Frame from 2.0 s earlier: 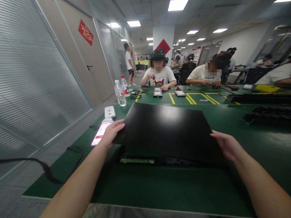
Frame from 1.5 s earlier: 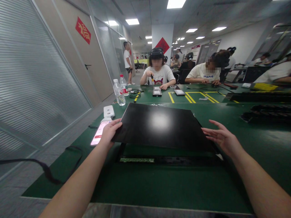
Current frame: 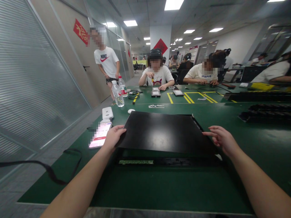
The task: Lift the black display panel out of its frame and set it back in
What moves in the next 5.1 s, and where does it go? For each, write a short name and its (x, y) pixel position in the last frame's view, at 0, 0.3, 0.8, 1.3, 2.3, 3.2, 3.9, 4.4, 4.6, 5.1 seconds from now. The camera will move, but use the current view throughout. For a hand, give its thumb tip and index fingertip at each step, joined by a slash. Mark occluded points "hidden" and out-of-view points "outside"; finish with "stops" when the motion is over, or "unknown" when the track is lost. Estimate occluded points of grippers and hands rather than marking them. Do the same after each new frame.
left hand: (127, 130)/(126, 127) (128, 130)/(127, 128) (128, 131)/(127, 129) (129, 132)/(128, 129) (128, 133)/(130, 127) (128, 133)/(130, 127) (128, 133)/(129, 128) (129, 130)/(129, 127) (129, 131)/(129, 129) (130, 134)/(130, 133)
right hand: (209, 130)/(211, 128) (209, 130)/(211, 129) (206, 131)/(207, 131) (204, 132)/(205, 132) (204, 133)/(204, 134) stops

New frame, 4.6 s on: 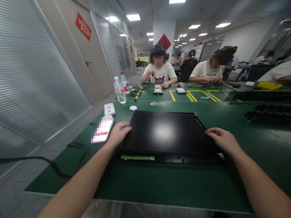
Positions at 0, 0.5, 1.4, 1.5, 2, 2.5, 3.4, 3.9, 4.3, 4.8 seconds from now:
left hand: (131, 127)/(131, 126) (131, 131)/(131, 129) (131, 132)/(131, 131) (131, 132)/(131, 131) (131, 132)/(131, 132) (132, 132)/(132, 130) (137, 150)/(144, 137) (132, 154)/(144, 136) stops
right hand: (207, 133)/(206, 134) (208, 133)/(207, 133) (208, 133)/(207, 133) (208, 133)/(207, 133) (208, 133)/(207, 134) (208, 132)/(208, 134) (201, 138)/(196, 132) (200, 138)/(195, 133) stops

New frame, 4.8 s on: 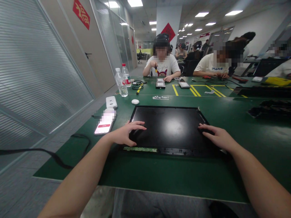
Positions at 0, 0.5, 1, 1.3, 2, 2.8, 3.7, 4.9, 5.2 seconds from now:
left hand: (134, 145)/(145, 130) (138, 137)/(143, 126) (131, 125)/(133, 122) (131, 124)/(134, 122) (130, 125)/(134, 121) (131, 124)/(134, 121) (131, 124)/(134, 121) (132, 120)/(133, 115) (133, 120)/(133, 115)
right hand: (202, 132)/(197, 129) (202, 132)/(197, 129) (206, 129)/(202, 126) (210, 130)/(207, 128) (212, 133)/(205, 128) (212, 134)/(206, 128) stops

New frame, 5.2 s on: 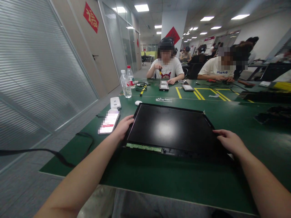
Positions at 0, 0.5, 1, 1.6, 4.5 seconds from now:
left hand: (136, 121)/(136, 116) (139, 122)/(133, 114) (138, 123)/(139, 121) (141, 123)/(139, 123) (134, 126)/(138, 123)

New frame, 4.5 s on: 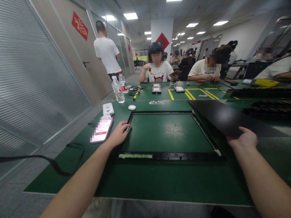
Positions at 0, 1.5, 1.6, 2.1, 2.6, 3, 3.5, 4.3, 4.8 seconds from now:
black display panel: hidden (227, 117) (226, 117) (226, 114) (206, 111) (174, 121) (160, 125) (162, 128) (163, 129)
left hand: (128, 132)/(132, 128) (126, 132)/(131, 124) (125, 132)/(131, 123) (129, 130)/(132, 125) (127, 121)/(129, 119) (121, 115)/(132, 118) (124, 121)/(126, 117) (126, 123)/(127, 121) (132, 127)/(131, 123)

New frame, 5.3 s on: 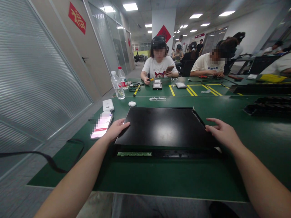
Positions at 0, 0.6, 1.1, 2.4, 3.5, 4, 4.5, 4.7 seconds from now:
right hand: (205, 126)/(205, 121) (206, 126)/(205, 122) (206, 126)/(205, 123) (206, 128)/(204, 126) stops

